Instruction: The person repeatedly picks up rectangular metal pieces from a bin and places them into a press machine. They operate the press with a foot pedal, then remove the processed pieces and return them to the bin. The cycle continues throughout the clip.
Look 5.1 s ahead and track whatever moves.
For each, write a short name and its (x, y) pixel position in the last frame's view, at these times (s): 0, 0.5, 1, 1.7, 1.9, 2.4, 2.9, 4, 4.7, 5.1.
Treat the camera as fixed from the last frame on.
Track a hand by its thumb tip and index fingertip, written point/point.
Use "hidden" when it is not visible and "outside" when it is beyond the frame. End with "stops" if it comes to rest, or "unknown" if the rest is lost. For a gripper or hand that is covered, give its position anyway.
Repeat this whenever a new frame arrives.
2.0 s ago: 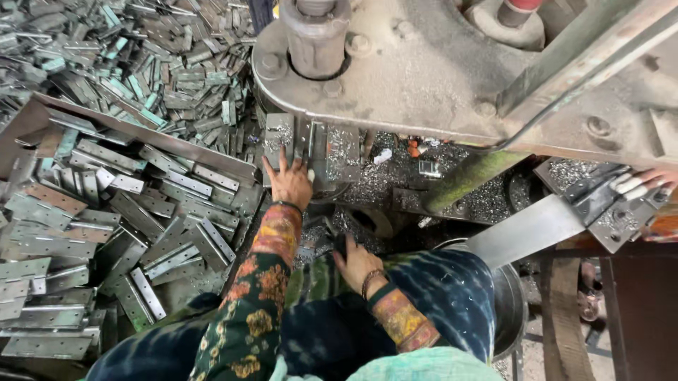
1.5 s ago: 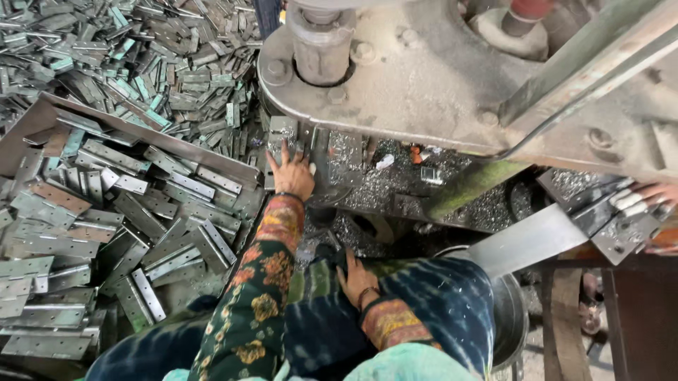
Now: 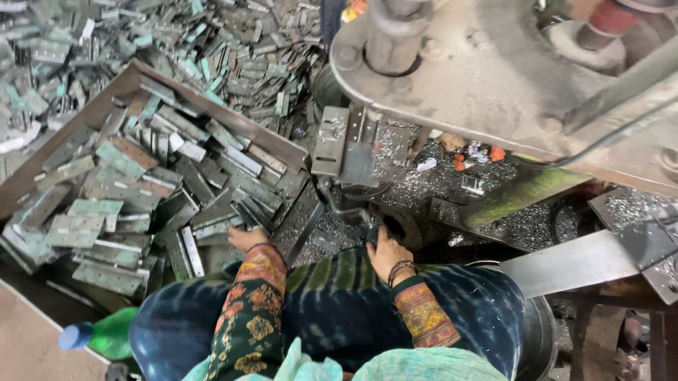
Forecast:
steel hinge: (250, 215) (298, 171) (352, 167) (357, 154) (357, 155) (360, 139) (359, 140) (360, 130) (352, 169) (354, 167)
black-grip machine lever: (373, 233) (375, 231) (373, 233) (369, 250) (371, 250) (371, 246) (369, 243) (371, 242) (371, 232) (371, 236)
left hand: (252, 226)/(225, 222) (289, 195)/(266, 170) (346, 190)/(335, 173) (346, 186)/(348, 172) (352, 186)/(350, 172) (353, 173)/(350, 163) (350, 165)/(352, 157) (352, 150)/(351, 142) (338, 203)/(341, 193) (341, 194)/(346, 184)

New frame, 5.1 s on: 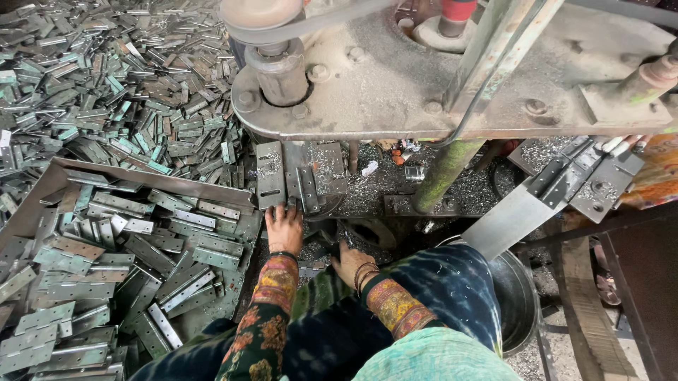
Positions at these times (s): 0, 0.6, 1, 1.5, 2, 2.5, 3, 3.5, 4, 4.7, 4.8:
steel hinge: (302, 190) (321, 198) (300, 189) (308, 182) (299, 167) (302, 157) (300, 151) (300, 160) (303, 152) stops
black-grip machine lever: (335, 251) (339, 236) (343, 251) (348, 268) (339, 252) (341, 248) (342, 251) (342, 262) (344, 252) (339, 262) (339, 263)
left hand: (297, 220)/(299, 209) (292, 203)/(291, 192) (303, 224)/(291, 207) (302, 217)/(304, 204) (300, 197)/(296, 190) (299, 191)/(300, 181) (301, 188)/(300, 178) (298, 185)/(296, 175) (269, 224)/(257, 211) (230, 268)/(204, 276) (228, 268)/(205, 280)
right hand: (332, 259)/(343, 241) (343, 202)/(345, 198) (318, 216)/(310, 200) (345, 279)/(356, 254) (336, 263)/(350, 248) (338, 260)/(353, 242) (340, 265)/(352, 244) (340, 270)/(351, 249) (344, 264)/(355, 243) (339, 271)/(350, 249) (338, 270)/(350, 248)

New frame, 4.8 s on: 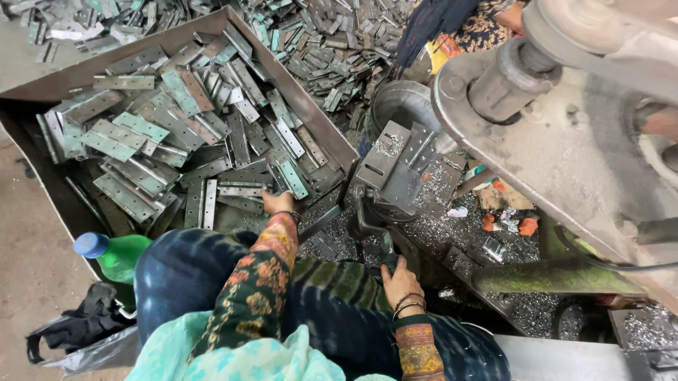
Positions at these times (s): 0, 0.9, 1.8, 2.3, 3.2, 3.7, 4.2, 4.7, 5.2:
steel hinge: (279, 178) (402, 175) (406, 169) (411, 167) (407, 162) (417, 155) (416, 149) (415, 147) (400, 185)
left hand: (288, 190)/(264, 184) (388, 209)/(384, 194) (381, 193)/(389, 185) (391, 194)/(392, 183) (395, 179)/(398, 171) (395, 177)/(405, 162) (399, 169)/(403, 161) (402, 166)/(402, 157) (371, 209)/(380, 200)

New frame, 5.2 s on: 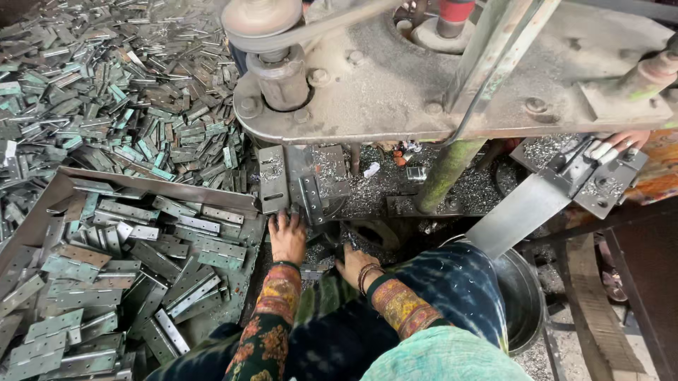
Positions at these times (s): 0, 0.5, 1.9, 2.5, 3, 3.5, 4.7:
steel hinge: (305, 201) (321, 219) (302, 180) (298, 167) (300, 173) (297, 174) (296, 163)
black-grip machine lever: (340, 253) (340, 248) (348, 265) (344, 259) (345, 271) (339, 263) (346, 261)
left hand: (299, 237)/(301, 225) (309, 226)/(303, 222) (308, 218)/(304, 210) (302, 206)/(300, 196) (301, 201)/(300, 190) (296, 197)/(294, 188) (231, 275)/(217, 265)
right hand: (336, 264)/(348, 248) (340, 233)/(344, 218) (345, 277)/(357, 253) (343, 278)/(354, 255) (339, 283)/(350, 260) (338, 275)/(348, 254) (343, 272)/(354, 249)

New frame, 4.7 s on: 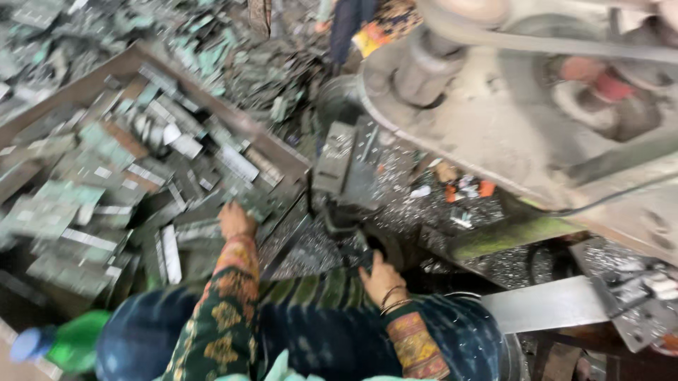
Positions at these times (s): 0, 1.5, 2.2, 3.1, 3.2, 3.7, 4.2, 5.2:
steel hinge: (244, 200) (352, 176) (360, 166) (360, 152) (356, 160) (363, 150) (360, 153) (351, 187)
left hand: (246, 218)/(237, 202) (344, 211)/(355, 193) (350, 202)/(350, 184) (350, 179)/(349, 173) (351, 178)/(350, 171) (347, 179)/(348, 168) (348, 169)/(349, 161) (340, 209)/(344, 198)
right hand: (361, 269)/(378, 252) (353, 262)/(370, 246) (354, 272)/(372, 254) (353, 266)/(369, 249) (354, 268)/(370, 251) (356, 264)/(373, 246) (351, 272)/(367, 255) (349, 259)/(365, 251)

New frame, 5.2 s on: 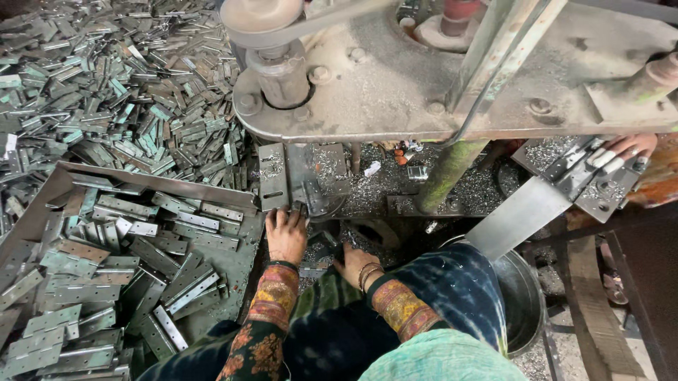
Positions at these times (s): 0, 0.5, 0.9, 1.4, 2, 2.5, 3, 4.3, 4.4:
steel hinge: (304, 198) (319, 188) (307, 180) (310, 179) (303, 171) (308, 171) (306, 156) (303, 151) (303, 151)
black-grip machine lever: (339, 253) (346, 253) (350, 257) (355, 262) (349, 263) (350, 266) (346, 247) (344, 256) (346, 256)
left hand: (303, 222)/(302, 210) (287, 198)/(281, 184) (309, 226)/(304, 200) (309, 214)/(307, 199) (308, 201)/(303, 191) (307, 192)/(307, 182) (307, 184)/(303, 171) (226, 279)/(220, 267) (226, 275)/(222, 262)
right hand: (335, 262)/(348, 248) (345, 200)/(351, 188) (324, 219)/(314, 203) (350, 274)/(364, 250) (347, 272)/(358, 251) (347, 276)/(359, 251) (344, 261)/(356, 248) stops

